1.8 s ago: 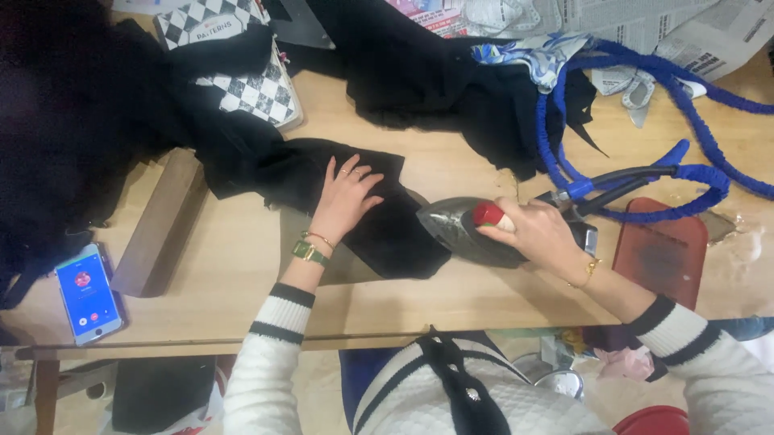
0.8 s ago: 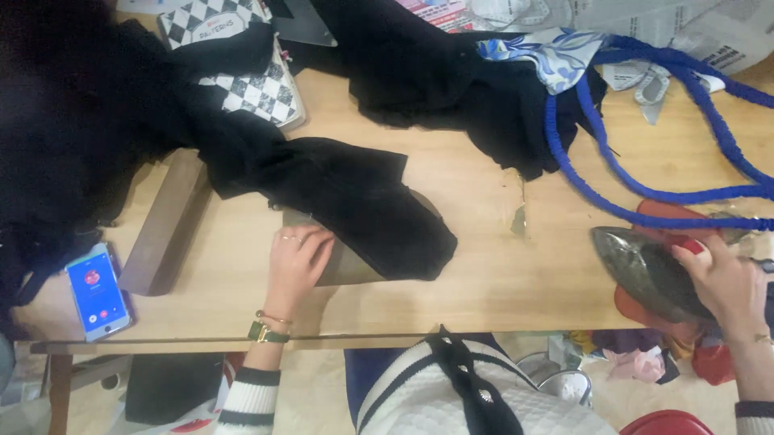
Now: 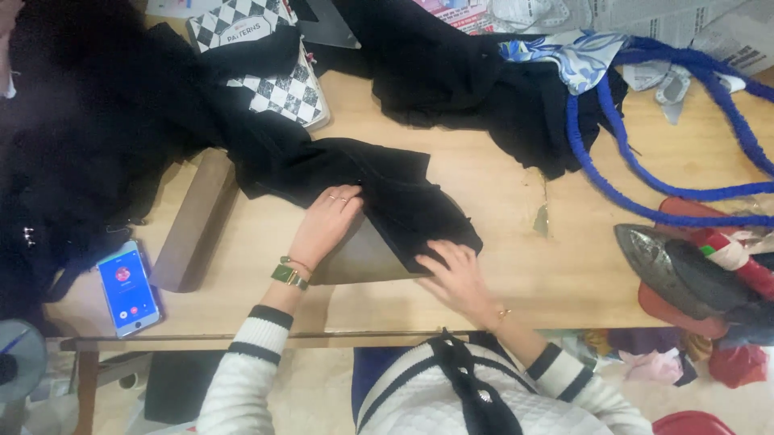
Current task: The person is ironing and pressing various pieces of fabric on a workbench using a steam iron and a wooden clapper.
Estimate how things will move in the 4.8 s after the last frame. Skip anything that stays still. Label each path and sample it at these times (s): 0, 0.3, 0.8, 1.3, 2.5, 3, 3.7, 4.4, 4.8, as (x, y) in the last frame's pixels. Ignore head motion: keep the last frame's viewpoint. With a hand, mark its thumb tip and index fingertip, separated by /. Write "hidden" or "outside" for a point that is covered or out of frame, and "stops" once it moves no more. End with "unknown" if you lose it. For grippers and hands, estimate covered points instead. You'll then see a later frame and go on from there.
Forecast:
black fabric garment piece: (363, 187) (361, 180) (369, 164) (383, 161) (367, 184) stops
left hand: (360, 208)/(359, 203) (383, 245)/(374, 206) (373, 178)/(373, 177) (369, 184)/(370, 185) (438, 248)/(427, 213) (454, 247)/(439, 223) (454, 257)/(446, 223) (467, 257)/(451, 223) (468, 258)/(450, 224)
right hand: (419, 280)/(416, 257) (450, 266)/(444, 259) (535, 191)/(537, 192) (506, 201)/(506, 197) (454, 226)/(456, 210) (456, 230)/(457, 222) (465, 235)/(466, 212) (616, 231)/(635, 224) (694, 260)/(712, 242)

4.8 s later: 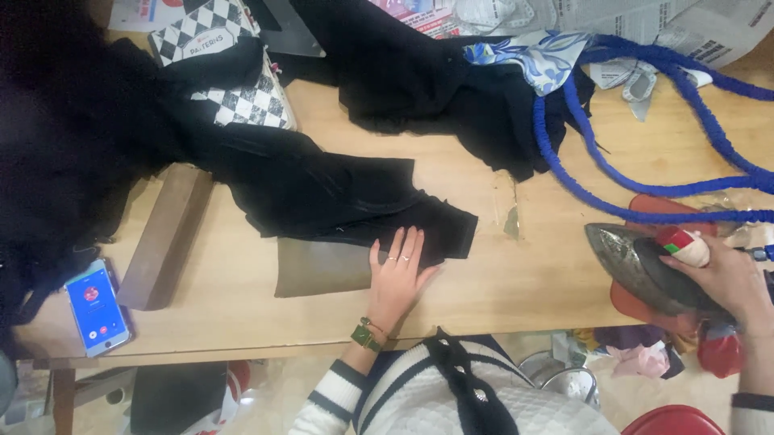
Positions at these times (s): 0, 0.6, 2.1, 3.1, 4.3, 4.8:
steam iron with red handle: (663, 267) (516, 256) (470, 247) (476, 248) (386, 242) (385, 247)
black fabric garment piece: (335, 196) (335, 196) (330, 196) (329, 196) (316, 188) (315, 194)
left hand: (440, 267)/(420, 233) (433, 263)/(422, 233) (387, 251)/(374, 222) (332, 228)/(336, 214) (305, 220)/(313, 208) (179, 240)/(132, 227)
right hand: (665, 259)/(683, 241) (514, 259)/(528, 229) (465, 251)/(485, 231) (471, 245)/(495, 223) (373, 234)/(401, 214) (373, 237)/(403, 216)

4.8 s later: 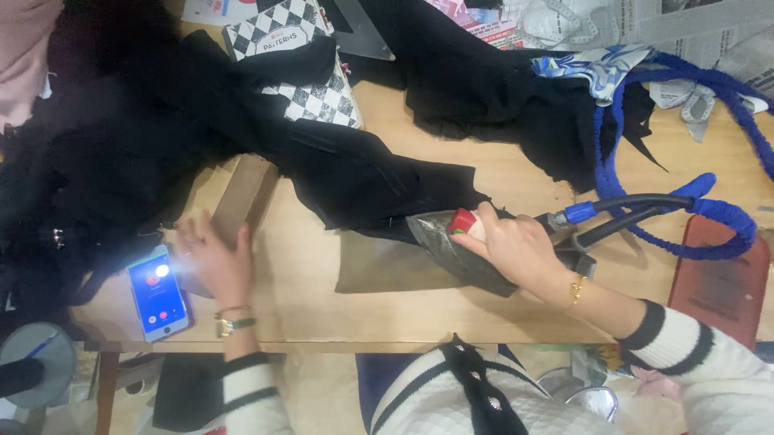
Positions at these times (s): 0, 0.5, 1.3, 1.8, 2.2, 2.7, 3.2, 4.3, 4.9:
steam iron with red handle: (480, 248) (529, 259) (504, 253) (483, 250) (504, 251) (561, 271) (590, 288) (538, 243) (517, 250)
left hand: (248, 228)/(206, 212) (261, 230)/(213, 210) (258, 233)/(212, 212) (259, 232)/(211, 214) (260, 231)/(212, 213) (266, 223)/(216, 208) (464, 263)/(449, 221) (452, 275)/(443, 233) (262, 227)/(215, 205)
right hand: (457, 238)/(484, 220) (515, 251)/(540, 231) (478, 243)/(503, 222) (455, 236)/(477, 219) (480, 240)/(502, 219) (551, 258)/(572, 244) (589, 286)/(609, 269) (524, 248)/(545, 226) (494, 251)/(513, 226)

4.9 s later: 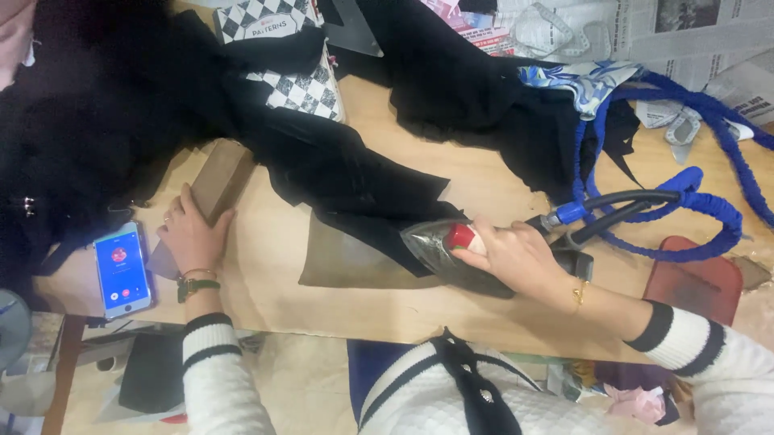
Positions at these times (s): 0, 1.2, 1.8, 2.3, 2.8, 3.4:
steam iron with red handle: (478, 255) (544, 255) (675, 304) (678, 296) stops
wooden clapper block: (204, 205) (376, 271) (423, 308) (496, 312) (504, 270) (475, 257)
left hand: (233, 212)/(186, 186) (394, 292)/(381, 238) (422, 316)/(446, 291) (528, 351)/(524, 295) (423, 274)/(413, 230) (417, 279)/(406, 231)
right hand: (455, 254)/(478, 230) (532, 241)/(554, 226) (693, 281)/(710, 285) (525, 362)/(518, 290) (502, 308)/(522, 254) (469, 283)/(475, 247)

